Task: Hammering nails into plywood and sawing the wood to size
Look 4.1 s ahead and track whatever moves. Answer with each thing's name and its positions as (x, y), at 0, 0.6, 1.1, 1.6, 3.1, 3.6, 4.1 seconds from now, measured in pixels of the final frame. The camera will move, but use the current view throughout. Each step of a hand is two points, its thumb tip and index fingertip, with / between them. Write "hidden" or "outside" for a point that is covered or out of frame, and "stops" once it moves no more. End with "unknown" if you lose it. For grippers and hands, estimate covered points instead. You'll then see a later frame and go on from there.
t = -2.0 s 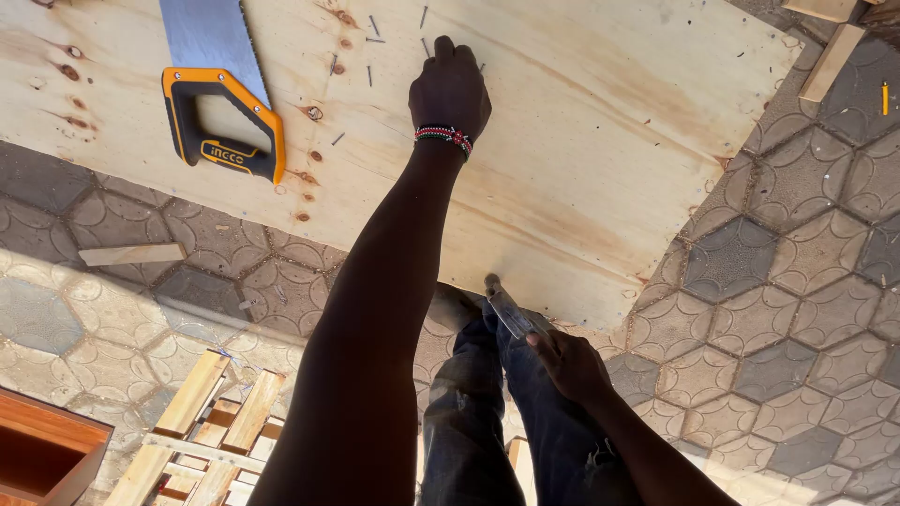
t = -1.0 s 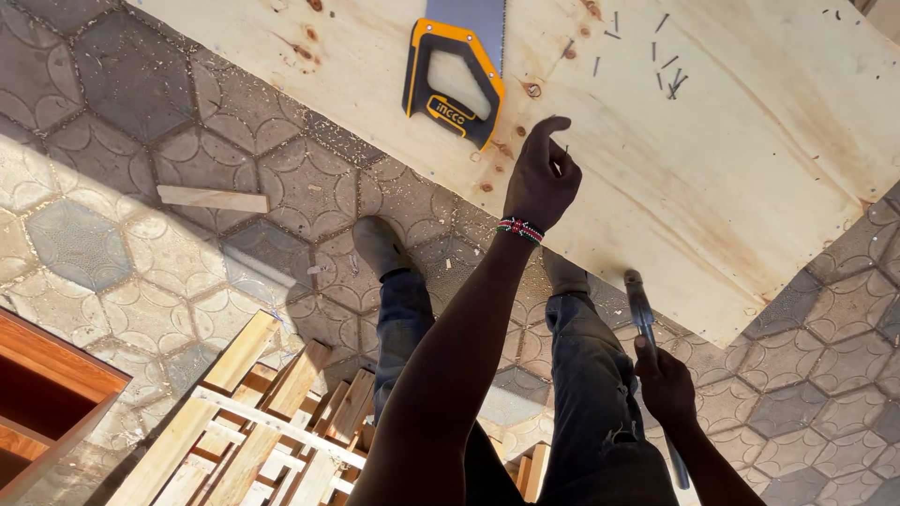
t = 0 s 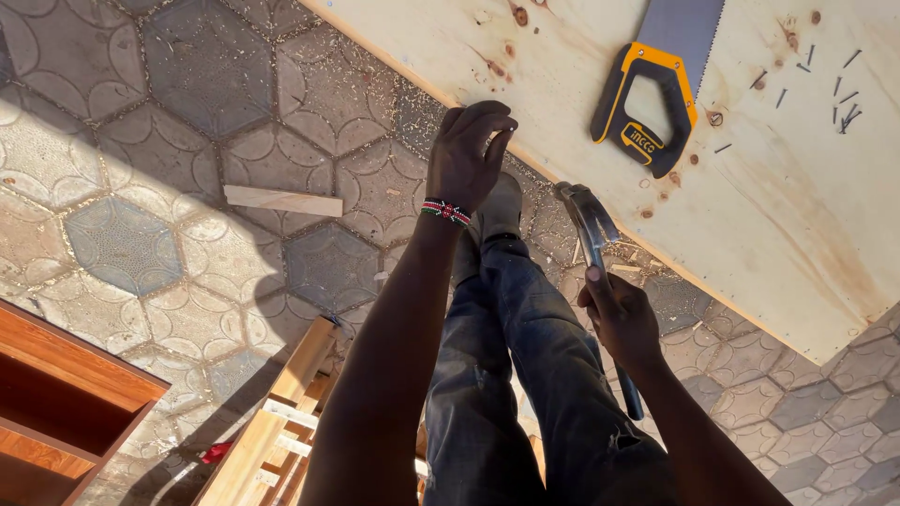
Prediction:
steel claw hammer: (596, 260) (569, 209) (551, 201) (545, 193) (602, 317) (603, 310) (631, 304)
left hand: (509, 126)/(514, 125) (512, 125)/(511, 124) (503, 126)/(514, 124) (471, 136)/(507, 93) (620, 84)/(631, 74) (699, 157)/(694, 139) (704, 171)/(707, 164)
right hand: (593, 270)/(580, 304) (569, 217)/(546, 258) (553, 210)/(546, 258) (549, 202)/(543, 249) (598, 332)/(616, 355) (618, 338)/(610, 340) (600, 322)/(591, 326)

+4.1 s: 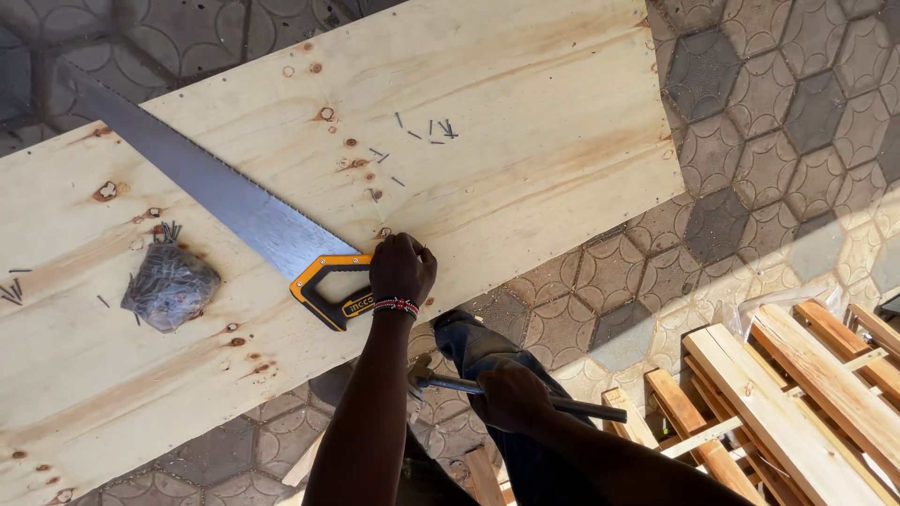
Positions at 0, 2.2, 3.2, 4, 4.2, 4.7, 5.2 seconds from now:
steel claw hammer: (464, 385) hidden (390, 446) (264, 434) (237, 449) (159, 478) (139, 481)
small steel nail: hidden hidden outside (108, 496) (105, 498) (93, 502) (96, 501)
right hand: (444, 437)/(454, 429) (531, 467)/(582, 414) (388, 465)/(413, 446) (293, 469)/(309, 467) (261, 476)/(282, 477) (170, 487)/(217, 483) outside/(206, 498)

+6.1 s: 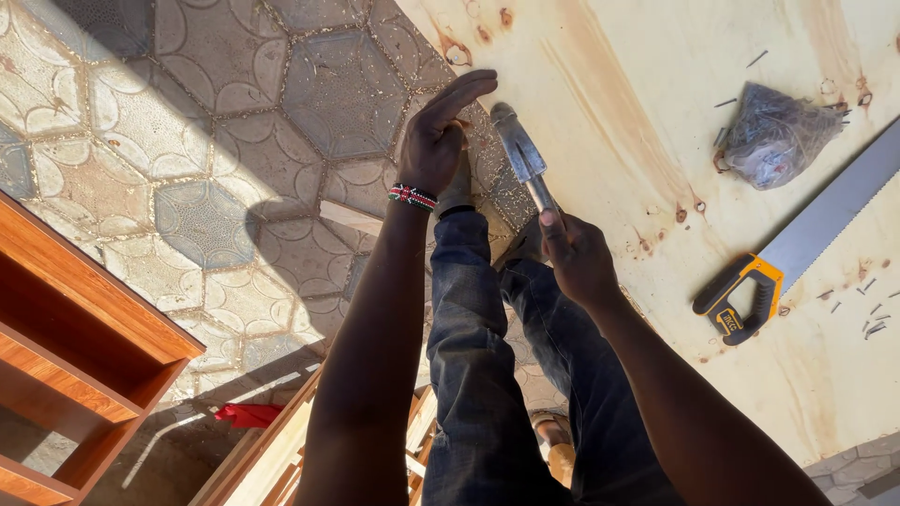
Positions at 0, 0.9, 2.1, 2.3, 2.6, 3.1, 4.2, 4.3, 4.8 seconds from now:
steel claw hammer: (539, 190) (653, 290) (680, 309) (659, 280) (589, 208) outside outside outside outside
small steel nail: (726, 103) (726, 103) (403, 117) (366, 69) outside outside hidden hidden hidden
left hand: (455, 138)/(500, 89) (693, 129)/(704, 103) (395, 111)/(395, 102) (373, 55)/(377, 48) outside outside outside outside outside
right hand: (553, 215)/(555, 257) (663, 314)/(648, 350) (688, 325)/(670, 367) (665, 299)/(654, 341) (594, 227)/(589, 273) (441, 14)/(442, 98) (409, 4)/(438, 80) outside/(440, 66) outside/(458, 64)

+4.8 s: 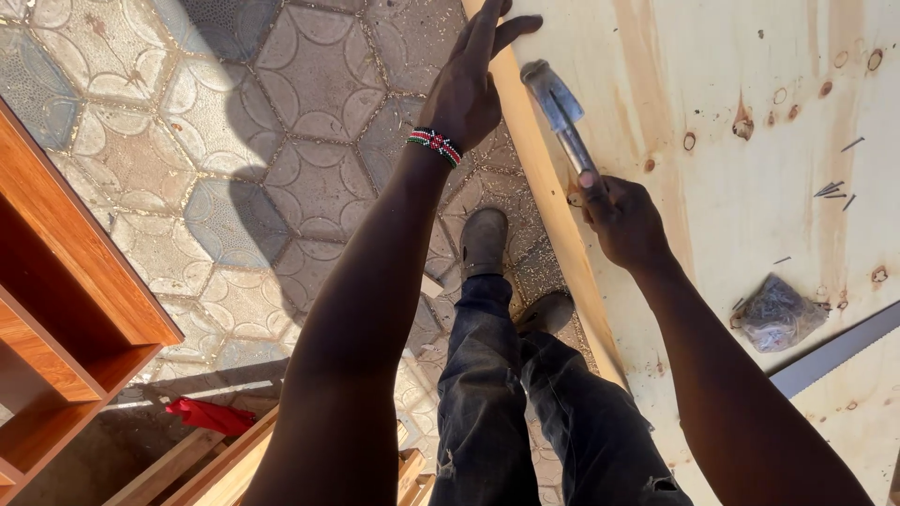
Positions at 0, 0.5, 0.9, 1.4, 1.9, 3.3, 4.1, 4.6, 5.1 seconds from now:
steel claw hammer: (575, 148) (654, 283) (667, 346) (668, 352) (689, 364) outside outside outside (548, 63)
small steel nail: (852, 143) (852, 143) (852, 143) (751, 87) (621, 15) outside hidden hidden hidden
left hand: (518, 72)/outside (502, 63)/outside (758, 161)/(761, 136) (786, 153)/(803, 127) (599, 37)/(608, 22) outside outside outside outside
right hand: (594, 181)/(596, 224) (662, 304)/(657, 350) (665, 380)/(646, 406) (665, 373)/(636, 408) (681, 381)/(671, 435) outside/(560, 76) (570, 0)/(560, 95) (537, 13)/(551, 90) (561, 99)/(563, 166)

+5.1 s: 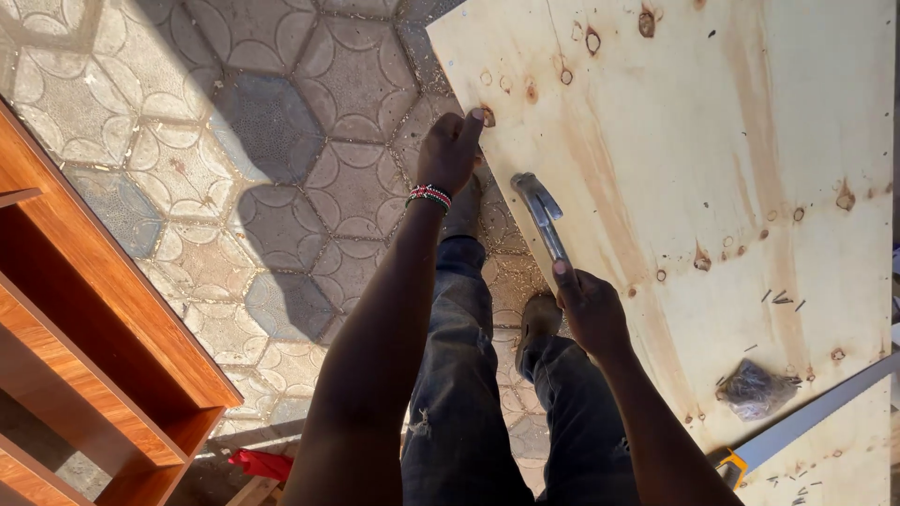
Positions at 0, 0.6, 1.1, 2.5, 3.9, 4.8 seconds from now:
steel claw hammer: (553, 242) (667, 353) (669, 361) stops
hand saw with orange and black handle: (795, 424) (795, 424) (766, 450) (470, 64) (474, 87) (482, 63)
left hand: (481, 105)/(479, 140) (476, 120)/(462, 124) (489, 172)/(479, 182) (432, 41)/(441, 48) (417, 55)/(429, 11) (439, 77)/(436, 10)
right hand: (564, 264)/(569, 307) (664, 396)/(666, 373) (696, 459)/(710, 469) (508, 154)/(512, 146) (504, 181)/(513, 148) (514, 131)/(507, 107)

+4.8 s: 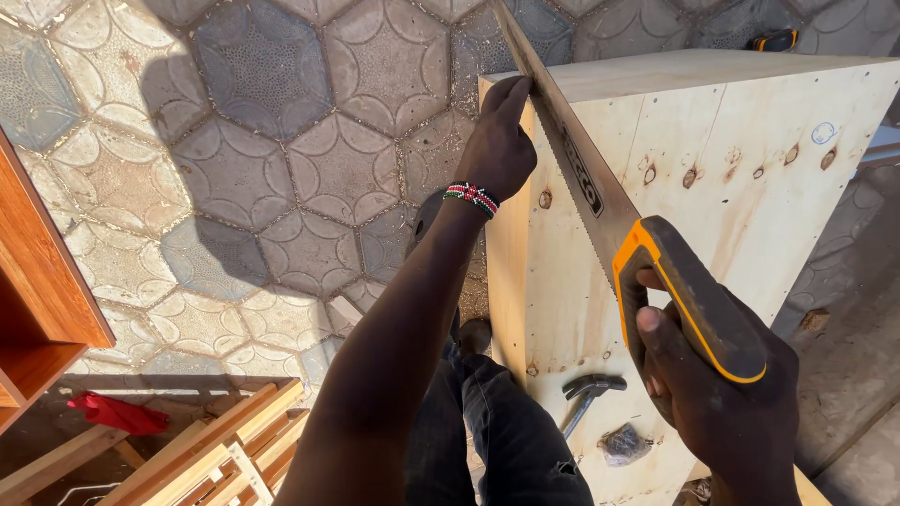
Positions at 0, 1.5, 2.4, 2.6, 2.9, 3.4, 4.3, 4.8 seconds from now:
hand saw with orange and black handle: (591, 190) (540, 203) (566, 311) (580, 333) (583, 344) (567, 328) (571, 358) (571, 379)
left hand: (506, 137)/(530, 79) (513, 187)/(529, 144) (510, 220)/(523, 200) (512, 235)/(520, 208) (515, 226)/(530, 180) (503, 238)/(529, 203) (522, 274)/(530, 258) (517, 281)/(528, 269)
right hand: (649, 312)/(638, 278) (582, 294)/(578, 279) (599, 423)/(598, 402) (621, 455)/(621, 429) (632, 471)/(629, 435) (605, 431)/(600, 405) (605, 457)/(601, 433) (614, 483)/(609, 456)

